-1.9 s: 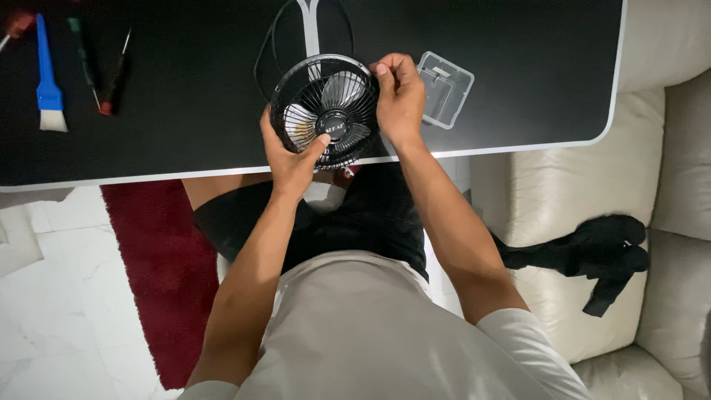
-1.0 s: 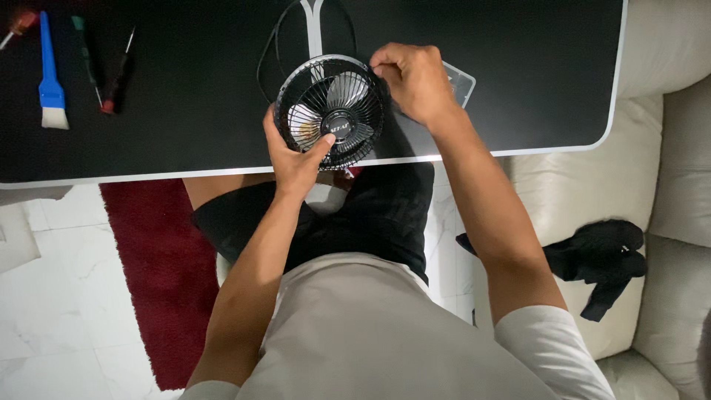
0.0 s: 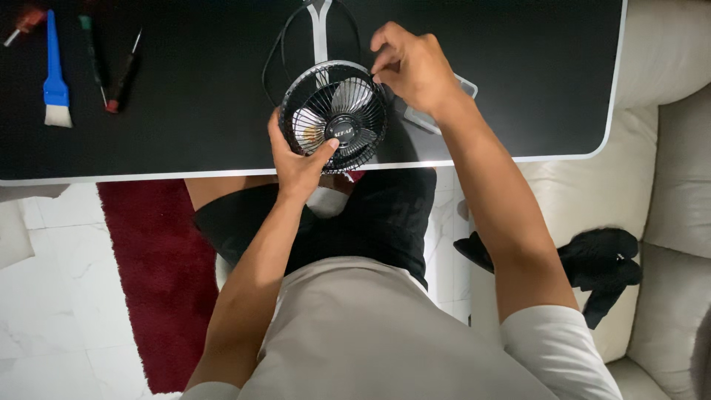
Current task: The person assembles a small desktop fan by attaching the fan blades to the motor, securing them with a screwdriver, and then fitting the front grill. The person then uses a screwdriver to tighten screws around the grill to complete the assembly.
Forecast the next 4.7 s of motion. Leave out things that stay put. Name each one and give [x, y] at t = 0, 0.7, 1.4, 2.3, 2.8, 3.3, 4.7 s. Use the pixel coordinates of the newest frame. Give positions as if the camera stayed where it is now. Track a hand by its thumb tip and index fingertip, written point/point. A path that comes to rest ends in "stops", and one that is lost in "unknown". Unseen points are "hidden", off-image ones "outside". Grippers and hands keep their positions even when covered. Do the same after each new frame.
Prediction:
right hand: [375, 72]/[376, 46] [378, 69]/[367, 45] [377, 73]/[374, 70] [379, 70]/[375, 67] [384, 70]/[378, 70] stops

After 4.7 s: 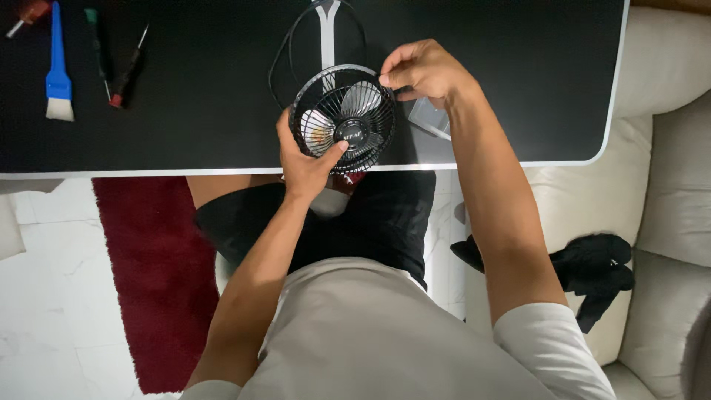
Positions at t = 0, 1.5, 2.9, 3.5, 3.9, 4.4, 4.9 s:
right hand: [382, 80]/[385, 76] [382, 73]/[385, 73] [377, 73]/[379, 71] [379, 76]/[381, 74] [386, 68]/[382, 69] [360, 136]/[371, 68] [356, 134]/[376, 72]

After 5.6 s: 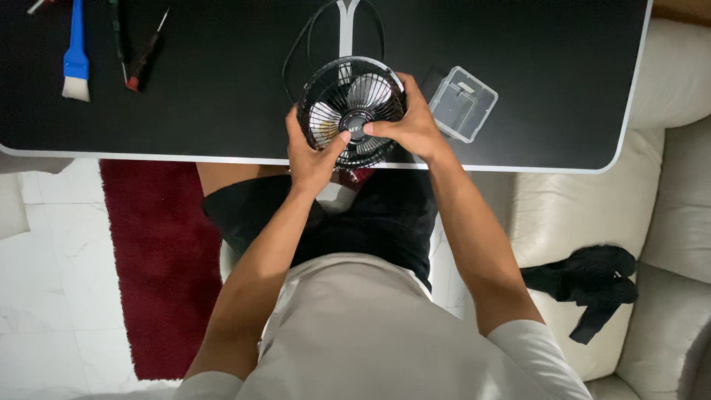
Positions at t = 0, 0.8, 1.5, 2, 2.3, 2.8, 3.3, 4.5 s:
black screwdriver with red cap: [148, 53] [148, 53] [148, 53] [148, 53] [148, 53] [148, 53] [148, 53] [244, 31]
left hand: [345, 131]/[307, 98] [333, 131]/[306, 97] [390, 78]/[384, 71] [383, 69]/[376, 64] [375, 67]/[376, 60] [382, 63]/[377, 59] [383, 57]/[378, 53] [226, 70]/[227, 65]
right hand: [365, 130]/[384, 76] [365, 130]/[389, 75] [359, 131]/[394, 76] [359, 131]/[390, 73] [358, 129]/[391, 71] [359, 134]/[389, 73] [359, 135]/[388, 75] [363, 142]/[396, 89]

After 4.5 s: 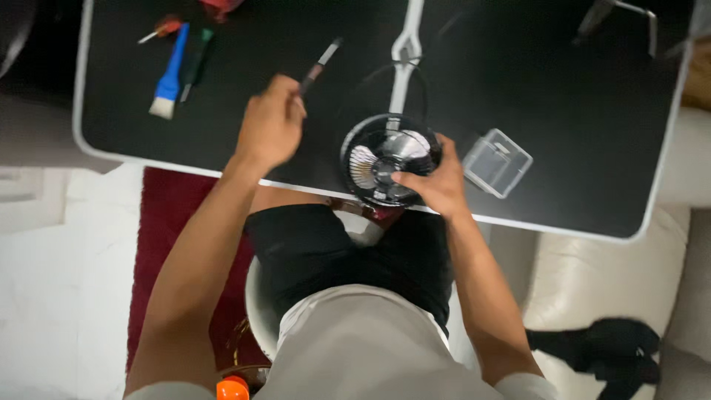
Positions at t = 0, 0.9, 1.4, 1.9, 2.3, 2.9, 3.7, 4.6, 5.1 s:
black screwdriver with red cap: [312, 73] [403, 144] [404, 143] [403, 142] [404, 143] [404, 142] [407, 138] [415, 133] [418, 136]
left hand: [293, 101]/[294, 98] [394, 155]/[383, 153] [398, 153]/[383, 154] [398, 152]/[381, 156] [399, 154]/[383, 156] [398, 154]/[383, 157] [390, 160]/[392, 145] [394, 157]/[405, 123] [415, 155]/[412, 128]

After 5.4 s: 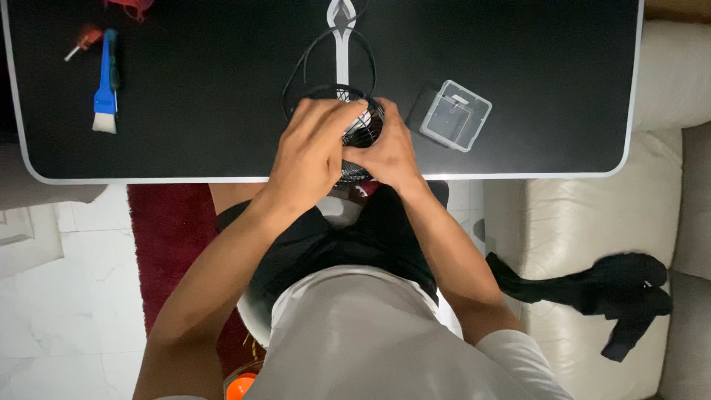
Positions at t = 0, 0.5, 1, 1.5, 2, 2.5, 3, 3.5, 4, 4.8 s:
black screwdriver with red cap: [357, 127] [370, 151] [373, 142] [341, 118] [343, 118] [342, 117] [353, 110] hidden hidden [265, 135]
left hand: [338, 131]/[362, 102] [360, 160]/[361, 130] [375, 184]/[382, 176] [340, 122]/[335, 109] [342, 120]/[337, 107] [343, 119]/[338, 104] [351, 133]/[358, 108] [342, 130]/[354, 118] [341, 127]/[354, 110] [250, 105]/[254, 91]
right hand: [339, 151]/[377, 98] [362, 139]/[375, 95] [338, 152]/[378, 97] [338, 150]/[376, 97] [340, 150]/[375, 98] [339, 151]/[375, 97] [341, 143]/[377, 96] [340, 146]/[377, 98] [340, 147]/[376, 98] [352, 118]/[383, 91]

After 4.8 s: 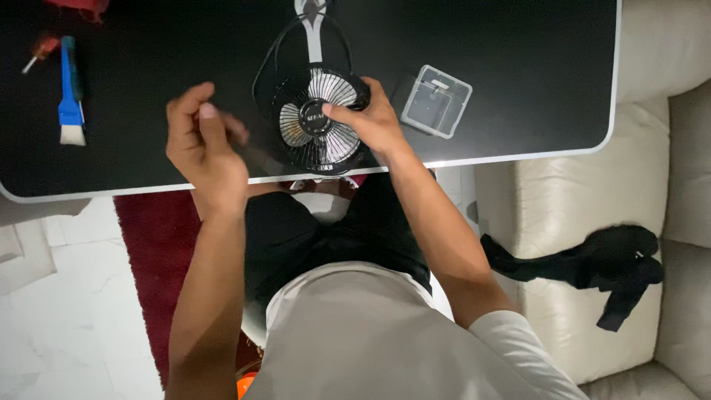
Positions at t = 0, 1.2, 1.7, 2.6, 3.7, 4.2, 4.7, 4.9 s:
small black desk fan: [321, 120] [315, 125] [315, 125] [315, 125] [315, 125] [315, 125] [319, 136] [317, 134]
black screwdriver with red cap: [235, 136] [244, 207] [247, 217] [251, 219] [260, 183] [255, 178] [264, 187] [262, 184]
clear plastic box: [435, 101] [420, 103] [417, 100] [418, 99] [415, 109] [413, 101] [410, 110] [413, 112]
left hand: [215, 106]/[218, 90] [255, 170]/[237, 151] [257, 180]/[234, 160] [257, 186]/[232, 166] [262, 148]/[237, 133] [266, 184]/[260, 170] [283, 180]/[268, 163] [281, 178]/[265, 155]
right hand: [326, 110]/[358, 80] [426, 99]/[412, 85] [418, 87]/[418, 79] [420, 86]/[421, 77] [419, 115]/[404, 105] [422, 110]/[409, 99] [421, 105]/[411, 94] [434, 112]/[435, 104]

